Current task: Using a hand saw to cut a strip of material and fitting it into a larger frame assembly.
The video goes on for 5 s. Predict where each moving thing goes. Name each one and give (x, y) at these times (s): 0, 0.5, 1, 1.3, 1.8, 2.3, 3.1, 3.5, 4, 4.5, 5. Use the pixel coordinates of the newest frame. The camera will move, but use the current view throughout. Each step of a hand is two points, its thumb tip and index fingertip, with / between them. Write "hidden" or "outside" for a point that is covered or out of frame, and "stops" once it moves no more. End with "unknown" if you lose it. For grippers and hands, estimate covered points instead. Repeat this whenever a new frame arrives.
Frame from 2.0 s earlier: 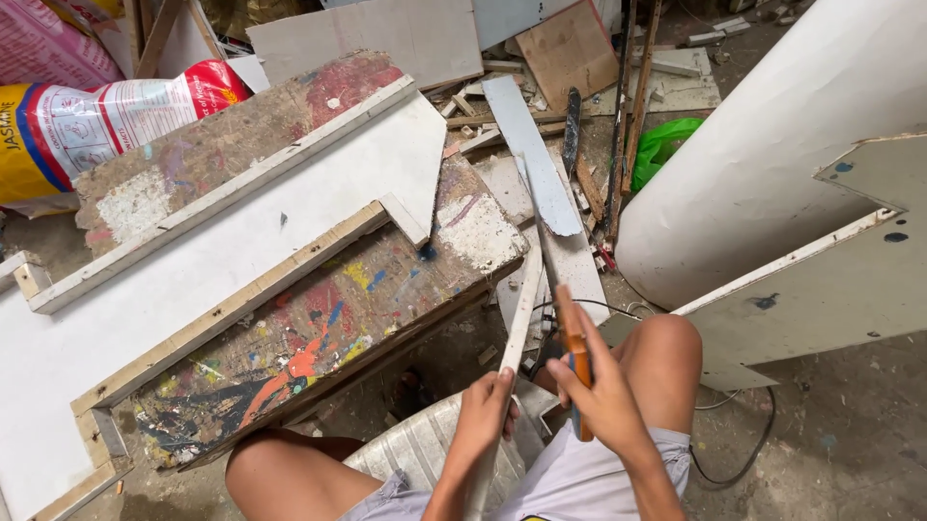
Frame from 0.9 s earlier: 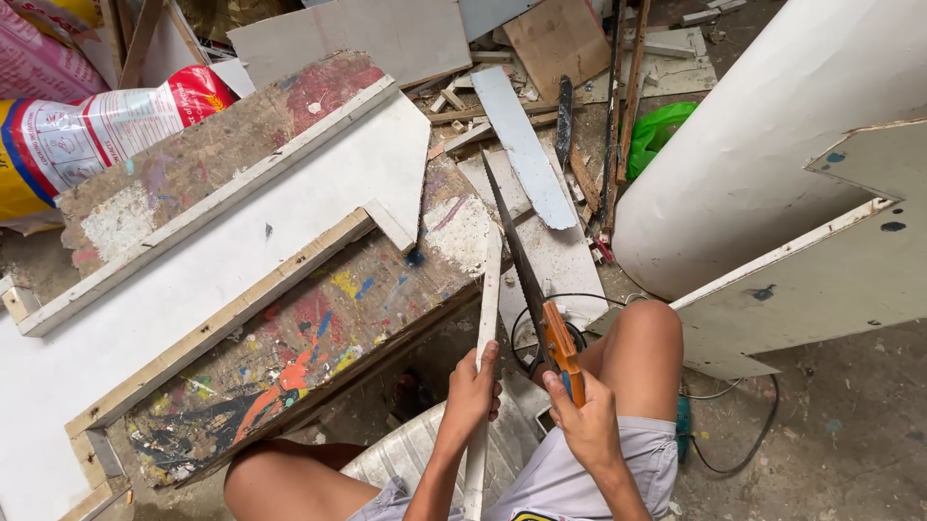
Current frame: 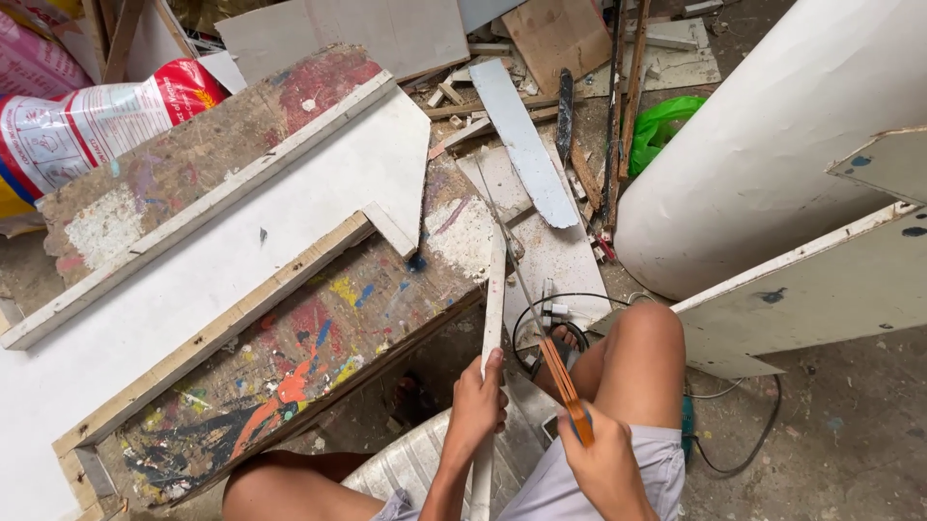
hand saw with orange and blue handle: (540, 326) (538, 316) (519, 349) (466, 280) (491, 282) (502, 307) (547, 350) (653, 341) (507, 355) (478, 473) (478, 473)
white wooden strip: (490, 376) (482, 368) (484, 385) (484, 381) (483, 376) (486, 373) (488, 377) (480, 387) (431, 414) (433, 435) (454, 455)
left hand: (497, 347)/(502, 374) (490, 340)/(500, 363) (492, 357)/(494, 386) (494, 359)/(502, 387) (493, 359)/(498, 390) (492, 358)/(498, 387) (496, 356)/(502, 387) (482, 359)/(489, 389) (456, 454)/(436, 466) (454, 500)/(436, 509) (464, 507)/outside
right hand: (557, 402)/(571, 428) (544, 391)/(556, 414) (550, 411)/(565, 436) (521, 316)/(538, 338) (534, 337)/(546, 362) (541, 372)/(549, 387) (558, 428)/(572, 450) (574, 341)/(585, 372) (511, 342)/(520, 347) (489, 344)/(484, 343) (513, 341)/(507, 362)

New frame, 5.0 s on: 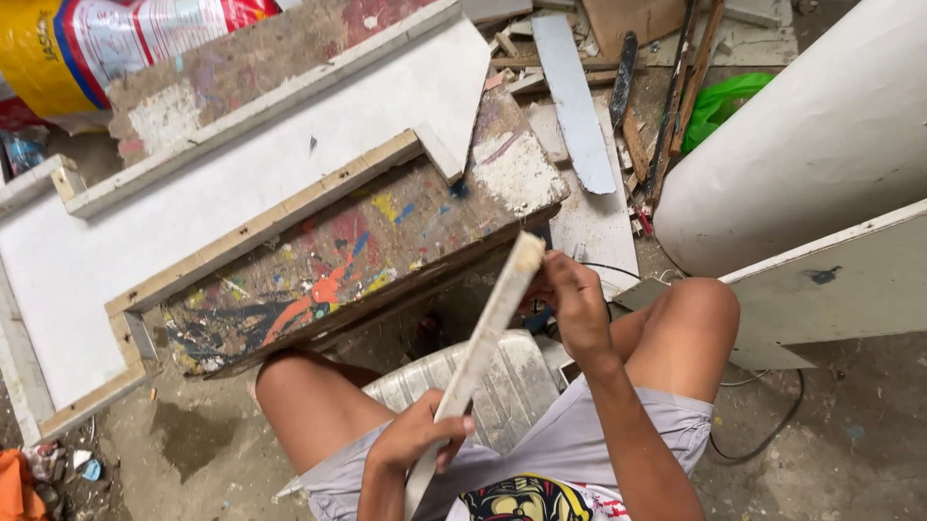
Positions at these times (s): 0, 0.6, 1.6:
white wooden strip: (469, 373) (475, 319) outside
left hand: (473, 421)/(457, 435) (447, 319)/(513, 354) (470, 347)/(478, 360)
right hand: (548, 259)/(537, 285) (497, 405)/(499, 350) outside

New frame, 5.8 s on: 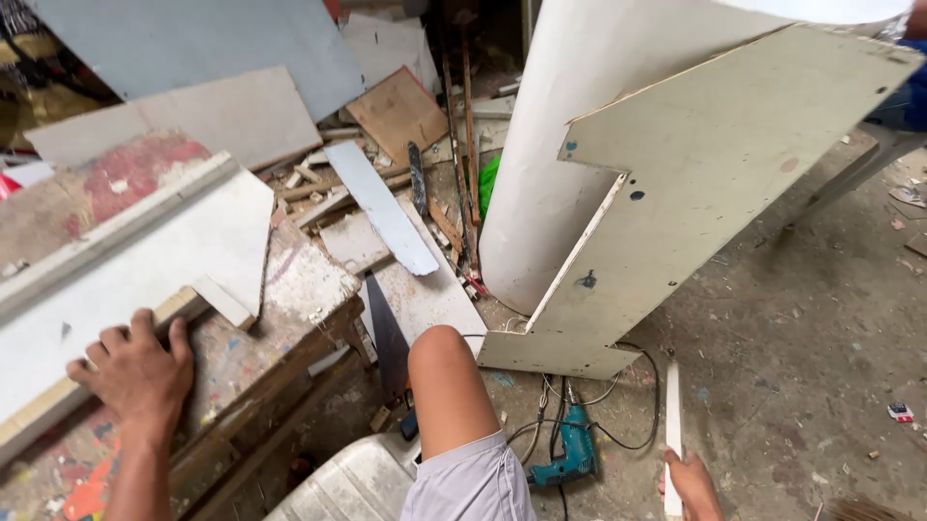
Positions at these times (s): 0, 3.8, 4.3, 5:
white wooden strip: (674, 434) (162, 410) (181, 469) (304, 465)
left hand: (178, 326)/(148, 320) (194, 405)/(180, 433) (87, 420)/(67, 420) (150, 415)/(154, 400)

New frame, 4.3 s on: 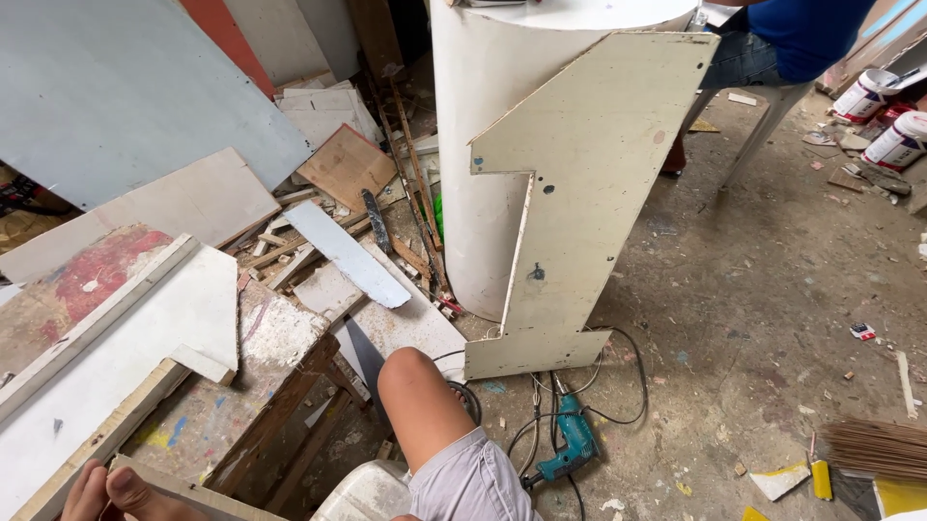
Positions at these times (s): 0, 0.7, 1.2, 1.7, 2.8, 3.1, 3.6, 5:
white wooden strip: (203, 498) (317, 488) (314, 474) (274, 316) (228, 262) stops
left hand: (113, 466)/(94, 473) (167, 455)/(168, 441) (242, 425)/(211, 399) (190, 455)/(200, 425) (248, 319)/(240, 308) (246, 325)/(240, 311) (243, 326)/(238, 312) (262, 344)/(234, 314)

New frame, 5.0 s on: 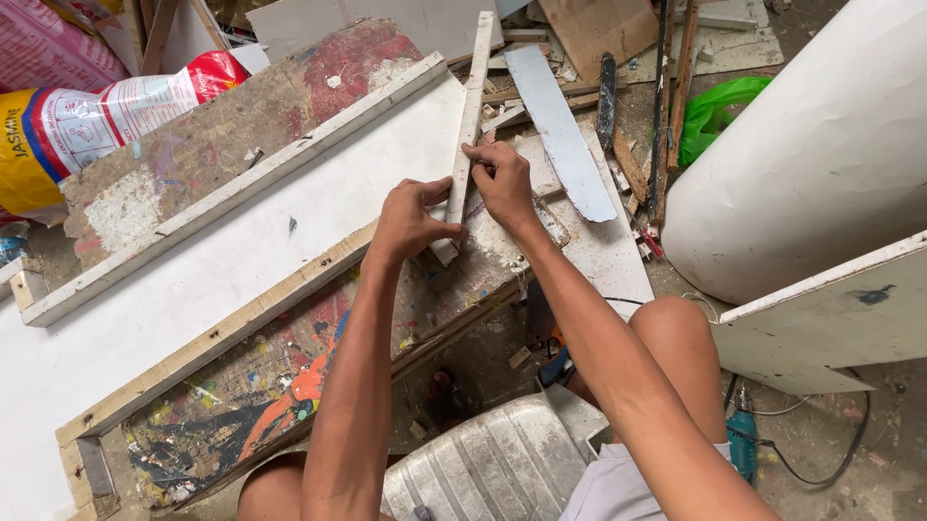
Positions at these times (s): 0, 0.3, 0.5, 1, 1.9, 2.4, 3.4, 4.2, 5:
right hand: (476, 166)/(460, 147) (474, 168)/(459, 147) (479, 164)/(461, 147) (481, 164)/(463, 143) (474, 166)/(463, 148) (475, 166)/(463, 148) (549, 200)/(539, 191) (543, 204)/(532, 201) (543, 203)/(533, 200)

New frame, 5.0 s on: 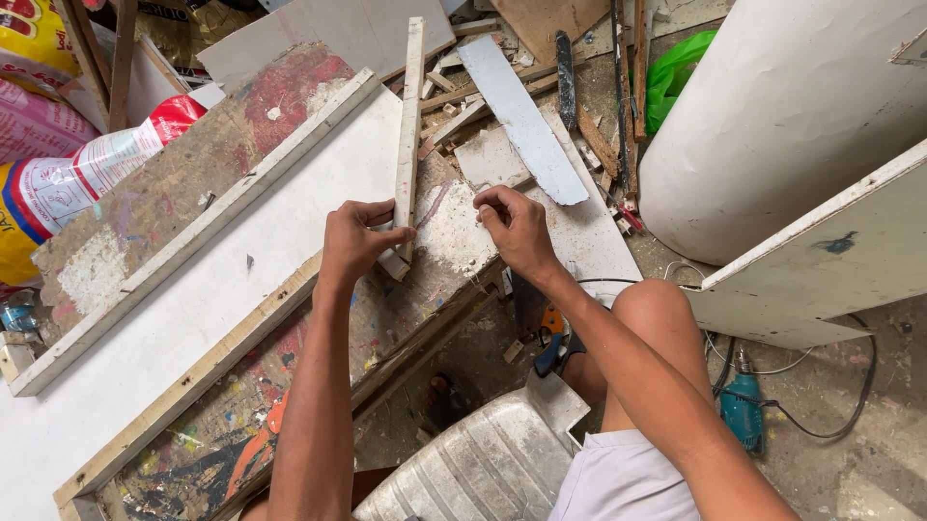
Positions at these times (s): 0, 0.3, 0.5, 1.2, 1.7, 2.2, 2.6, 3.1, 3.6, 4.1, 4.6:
right hand: (484, 207)/(474, 205) (483, 207)/(474, 205) (480, 209)/(470, 204) (428, 237)/(405, 220) (435, 244)/(407, 221) (435, 243)/(406, 217) (435, 243)/(407, 214) (436, 243)/(405, 211) (433, 243)/(412, 226) (431, 240)/(409, 224) (431, 241)/(405, 219)

